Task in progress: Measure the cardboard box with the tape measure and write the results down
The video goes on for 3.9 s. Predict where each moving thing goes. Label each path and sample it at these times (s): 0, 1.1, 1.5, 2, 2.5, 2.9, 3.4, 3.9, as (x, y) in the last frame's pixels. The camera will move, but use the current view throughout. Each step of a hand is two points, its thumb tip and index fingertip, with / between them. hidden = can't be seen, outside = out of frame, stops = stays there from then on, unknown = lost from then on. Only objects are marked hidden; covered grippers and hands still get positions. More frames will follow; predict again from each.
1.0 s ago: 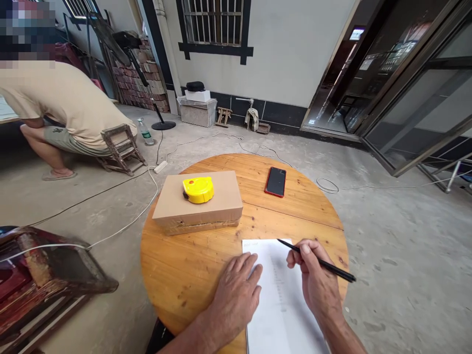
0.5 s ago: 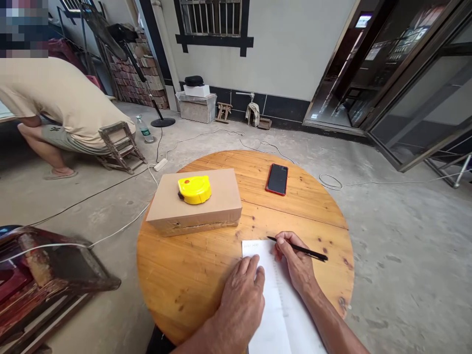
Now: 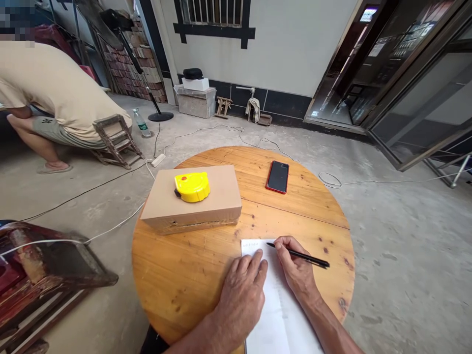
black pen: (298, 255) (291, 250) stops
left hand: (254, 283)/(266, 263) (267, 281)/(266, 262) (265, 281)/(266, 264) (263, 279)/(267, 263) stops
right hand: (276, 243)/(276, 249) (270, 240)/(269, 247) stops

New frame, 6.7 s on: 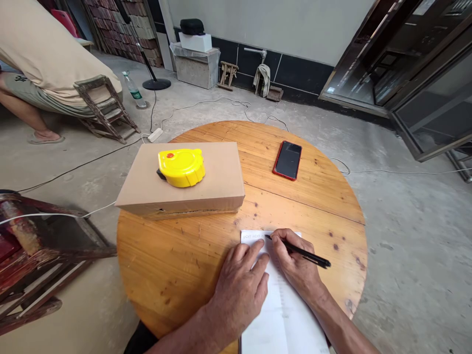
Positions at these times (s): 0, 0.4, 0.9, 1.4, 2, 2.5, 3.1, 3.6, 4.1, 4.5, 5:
black pen: (298, 251) (298, 251) (298, 251) (303, 251) (300, 251) (304, 250) (325, 246) (306, 248) (303, 249) stops
right hand: (276, 238)/(273, 243) (275, 237)/(273, 242) (275, 238)/(273, 245) (278, 237)/(276, 244) (277, 238)/(274, 244) (279, 237)/(277, 243) (297, 229)/(294, 235) (280, 235)/(278, 242) stops

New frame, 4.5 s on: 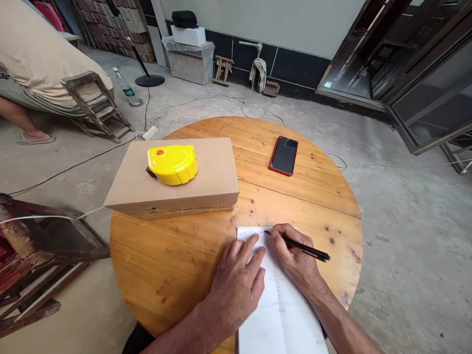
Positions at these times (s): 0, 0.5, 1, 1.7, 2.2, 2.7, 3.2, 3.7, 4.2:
black pen: (297, 245) (298, 245) (314, 243) (341, 269) (356, 275) (354, 273) (313, 269) (303, 269) (291, 262)
left hand: (259, 267)/(266, 251) (258, 267)/(265, 252) (257, 266)/(266, 251) (257, 300)/(264, 272) (260, 303)/(266, 276) (262, 305)/(269, 277) (260, 302)/(267, 275) (260, 302)/(265, 273) (255, 297)/(263, 270)
right hand: (275, 233)/(272, 238) (276, 233)/(273, 239) (287, 226)/(283, 229) (309, 246)/(301, 233) (321, 248)/(308, 231) (322, 249)/(309, 229) (305, 250)/(289, 232) (309, 250)/(287, 233) (318, 248)/(302, 237)

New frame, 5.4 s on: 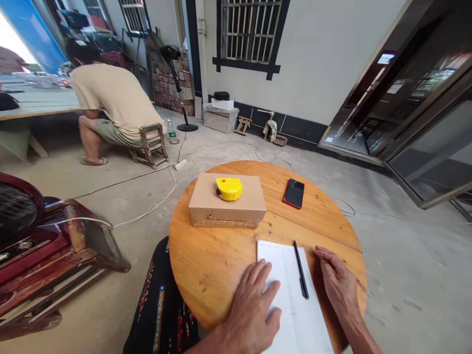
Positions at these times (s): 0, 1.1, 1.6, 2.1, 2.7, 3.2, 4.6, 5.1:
yellow tape measure: (229, 189) (271, 177) (285, 199) (276, 213) (284, 287) (313, 281) hidden hidden
brown cardboard box: (228, 201) (228, 198) (228, 204) (217, 223) (228, 241) (224, 240) (220, 229) (220, 229)
left hand: (279, 314)/(280, 288) (193, 198)/(191, 190) (191, 221)/(192, 204) (186, 242)/(176, 222) (167, 268)/(171, 253) (190, 251)/(193, 231) (166, 317)/(159, 320) (88, 267)/(99, 276)
right hand: (323, 260)/(316, 254) (265, 175)/(266, 172) (290, 193)/(281, 190) (280, 210)/(273, 204) (297, 321)/(268, 263) (317, 306)/(289, 252) unknown

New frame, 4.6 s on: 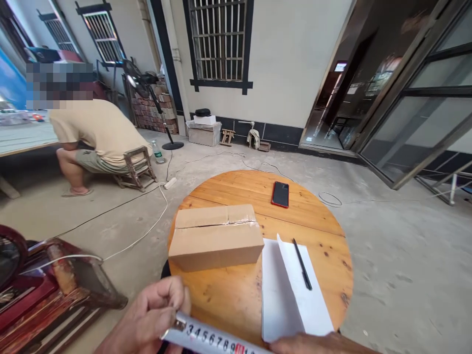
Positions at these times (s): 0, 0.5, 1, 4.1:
left hand: (179, 309)/(172, 320) (109, 281)/(116, 291) (159, 240)/(155, 224) (194, 250)/(168, 230)

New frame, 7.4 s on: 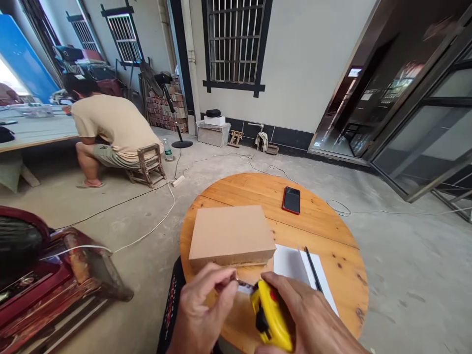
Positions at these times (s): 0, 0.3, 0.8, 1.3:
black pen: (313, 270) (313, 270) (313, 270) (327, 273)
yellow tape measure: hidden (241, 235) (228, 222) (228, 222)
left hand: (227, 280)/(232, 273) (211, 284)/(216, 264) (274, 325)/(283, 309) outside/(318, 341)

